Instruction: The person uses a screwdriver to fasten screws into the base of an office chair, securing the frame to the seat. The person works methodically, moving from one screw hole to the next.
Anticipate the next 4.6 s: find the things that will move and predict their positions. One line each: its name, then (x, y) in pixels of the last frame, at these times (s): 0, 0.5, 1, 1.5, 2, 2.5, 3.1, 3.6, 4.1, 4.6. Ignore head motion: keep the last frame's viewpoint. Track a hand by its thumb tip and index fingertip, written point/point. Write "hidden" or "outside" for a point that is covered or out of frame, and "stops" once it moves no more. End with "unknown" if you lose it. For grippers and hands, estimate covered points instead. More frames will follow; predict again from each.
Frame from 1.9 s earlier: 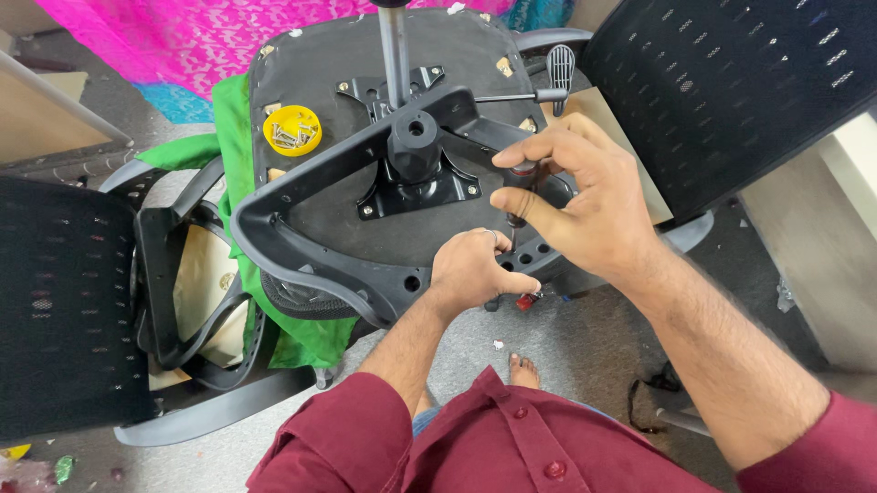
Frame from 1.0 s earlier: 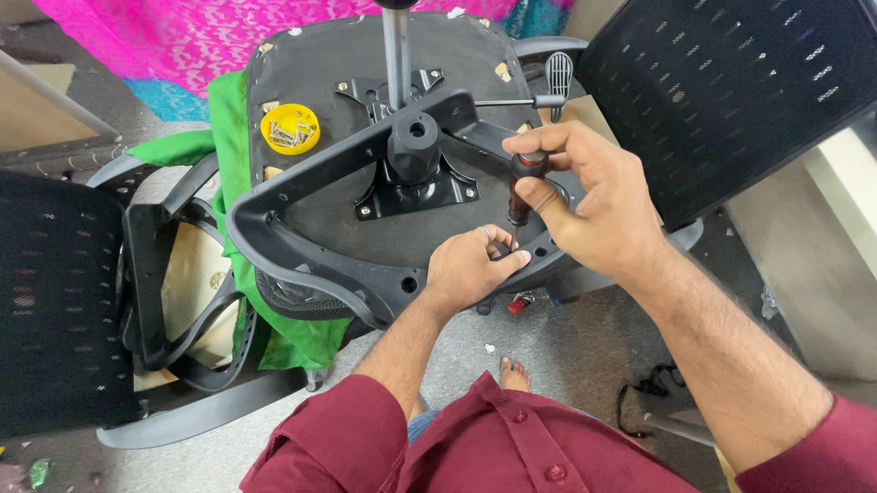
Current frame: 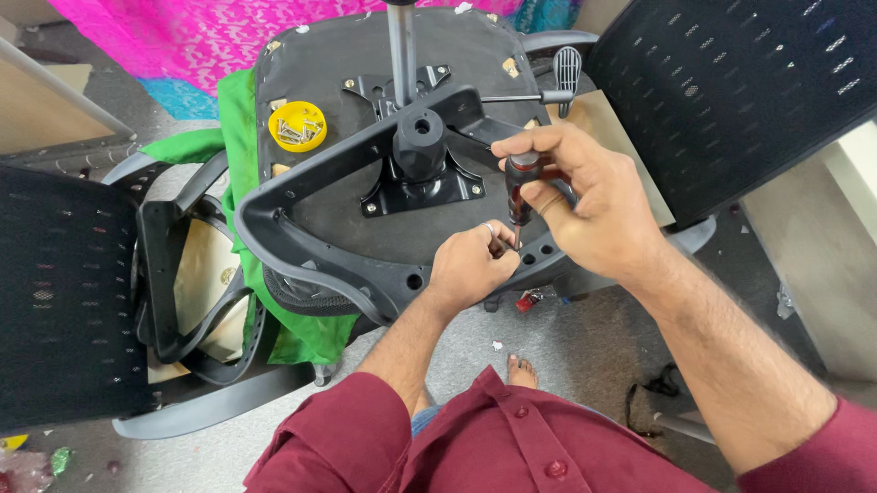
red and black screwdriver: (519, 196) (518, 199) (512, 197) (507, 202) (507, 203) (542, 172) (545, 176) (535, 176) (541, 174) (545, 178)
left hand: (511, 259)/(510, 251) (528, 255)/(508, 253) (531, 260)/(508, 257) (534, 264)/(506, 257) (535, 266)/(508, 258) (524, 258)/(513, 259) (513, 231)/(502, 239) (378, 169)/(380, 166) (278, 100)/(273, 96) (322, 85)/(317, 83)
right hand: (523, 190)/(512, 147) (522, 191)/(515, 155) (513, 202)/(503, 155) (499, 215)/(494, 171) (513, 201)/(491, 163) (544, 166)/(548, 118) (541, 168)/(558, 123) (529, 169)/(552, 129) (531, 178)/(577, 122) (529, 189)/(585, 132)

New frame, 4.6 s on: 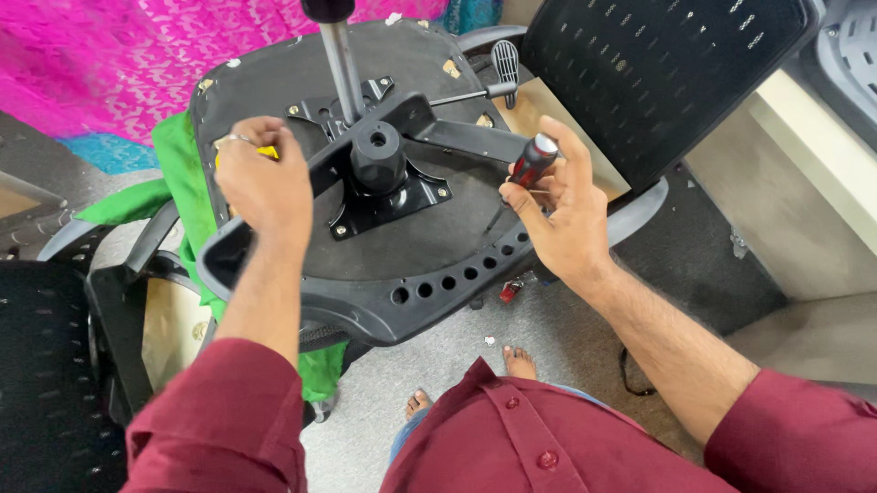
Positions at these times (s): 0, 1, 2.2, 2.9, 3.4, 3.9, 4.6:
red and black screwdriver: (523, 175) (616, 110) (600, 116) (598, 140) (583, 147) stops
black plastic armrest frame: (375, 199) (393, 202) (392, 204) (379, 209) stops
left hand: (280, 130)/(275, 129) (561, 191)/(558, 187) (559, 199)/(558, 192) (542, 231)/(540, 220) stops
right hand: (510, 190)/(552, 124) (607, 102)/(652, 61) (596, 116)/(618, 75) (597, 133)/(622, 92) (571, 145)/(590, 105) (582, 139)/(608, 99) (578, 137)/(597, 99)

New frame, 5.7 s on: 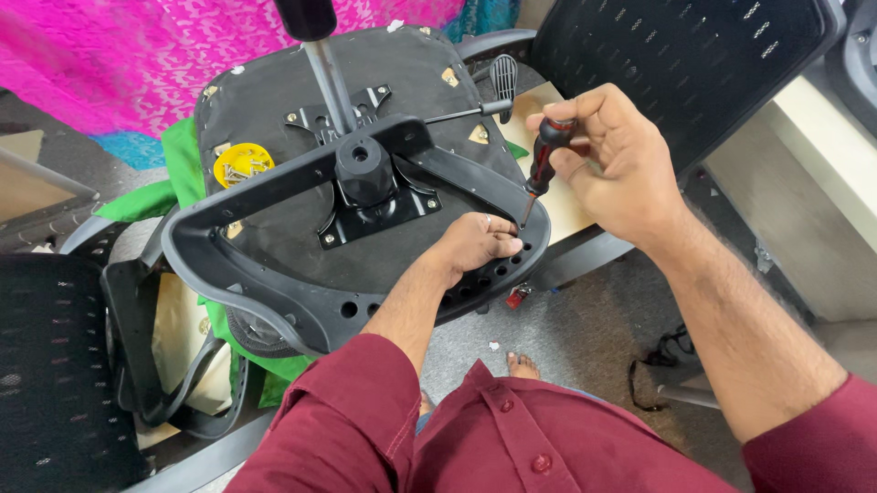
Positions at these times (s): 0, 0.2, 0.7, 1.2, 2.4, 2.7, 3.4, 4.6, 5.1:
red and black screwdriver: (543, 167) (543, 168) (541, 164) (540, 163) (535, 166) (535, 164) (541, 163) (529, 170) (458, 207)
small metal screw: (521, 230) (521, 230) (521, 230) (521, 230) hidden hidden hidden (481, 212) (413, 231)
left hand: (518, 250)/(524, 239) (518, 249)/(523, 239) (519, 249)/(525, 238) (518, 249)/(524, 237) (523, 235)/(522, 228) (524, 235)/(511, 219) (524, 236)/(521, 226) (493, 210)/(494, 214) (421, 230)/(423, 226)
right hand: (552, 159)/(554, 122) (548, 152)/(559, 115) (558, 149)/(553, 109) (549, 157)/(554, 116) (529, 165)/(546, 120) (541, 156)/(545, 110) (537, 162)/(547, 112) (533, 162)/(547, 105) (456, 202)/(466, 154)

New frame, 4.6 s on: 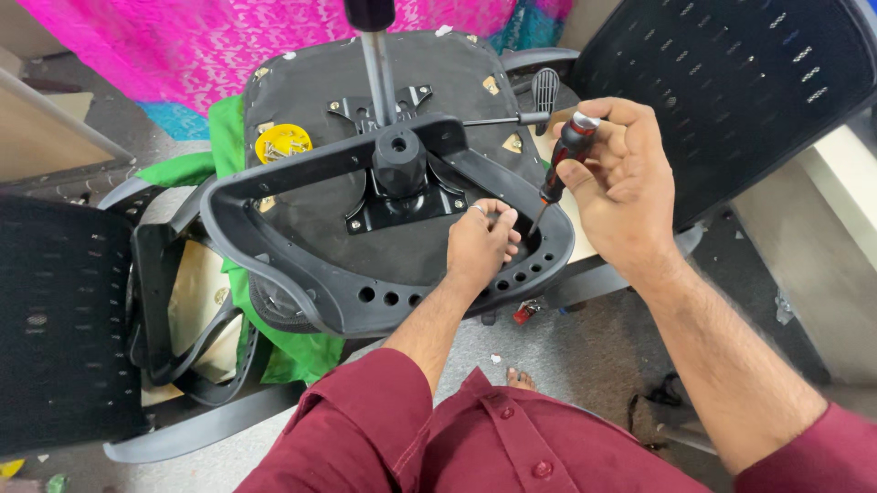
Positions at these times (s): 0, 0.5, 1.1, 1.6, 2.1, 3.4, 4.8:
red and black screwdriver: (558, 174) (484, 201) (460, 211) (449, 209) (499, 191) (518, 125) (510, 133)
black plastic armrest frame: (391, 210) (386, 217) (371, 205) (371, 205) (371, 205) (383, 209) (381, 214)
small metal screw: (502, 214) (436, 220) hidden hidden hidden hidden hidden
left hand: (514, 213)/(514, 218) (443, 220)/(445, 218) (286, 176)/(282, 176) (253, 122)/(253, 117) (342, 133)/(338, 127) (501, 198)/(500, 199) (493, 200)/(499, 202)
right hand: (563, 168)/(586, 113) (483, 196)/(500, 150) (455, 208)/(475, 167) (448, 211)/(470, 173) (504, 192)/(544, 159) (499, 136)/(522, 80) (511, 128)/(522, 90)

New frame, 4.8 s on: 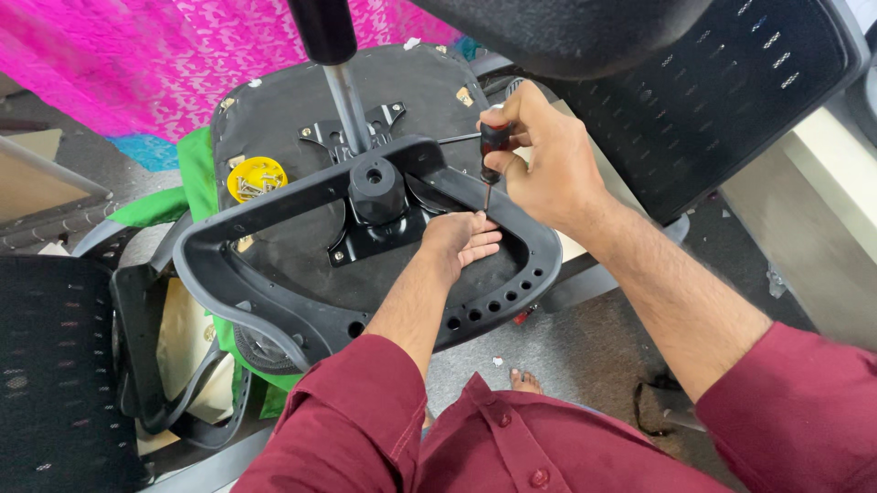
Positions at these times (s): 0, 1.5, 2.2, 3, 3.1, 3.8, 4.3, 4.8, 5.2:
left hand: (481, 216)/(488, 217) (481, 213)/(488, 217) (473, 202)/(490, 216) (481, 209)/(488, 215) (482, 210)/(489, 216) (476, 204)/(491, 214) (477, 204)/(489, 216) (479, 207)/(490, 215) (469, 199)/(488, 216)
right hand: (491, 153)/(499, 118) (470, 160)/(484, 122) (480, 150)/(485, 116) (489, 151)/(483, 107) (479, 156)/(485, 110) (482, 153)/(490, 106) (495, 142)/(496, 103) (492, 137)/(503, 105) (487, 142)/(492, 113)

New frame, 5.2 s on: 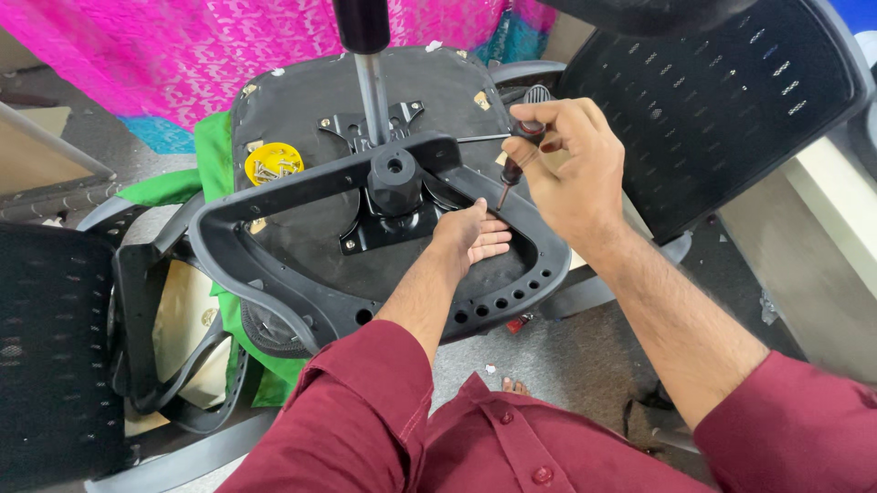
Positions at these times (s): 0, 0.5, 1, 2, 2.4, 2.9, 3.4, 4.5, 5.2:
red and black screwdriver: (515, 162) (525, 156) (527, 154) (554, 160) (507, 190) (441, 222) (445, 223) (488, 184) (495, 115)
small metal screw: hidden (495, 211) (495, 211) (482, 216) (431, 216) hidden hidden hidden hidden
left hand: (481, 198)/(498, 217) (481, 202)/(498, 218) (480, 201)/(497, 217) (489, 220)/(488, 213) (429, 217)/(437, 211) (330, 189)/(333, 180) (268, 143)/(267, 136) (415, 217)/(414, 210) (479, 191)/(450, 187)
right hand: (512, 137)/(521, 109) (527, 137)/(539, 100) (532, 143)/(541, 102) (572, 141)/(604, 104) (513, 175)/(537, 134) (435, 221)/(446, 184) (440, 223)/(460, 189) (480, 188)/(524, 147) (487, 122)/(514, 60)

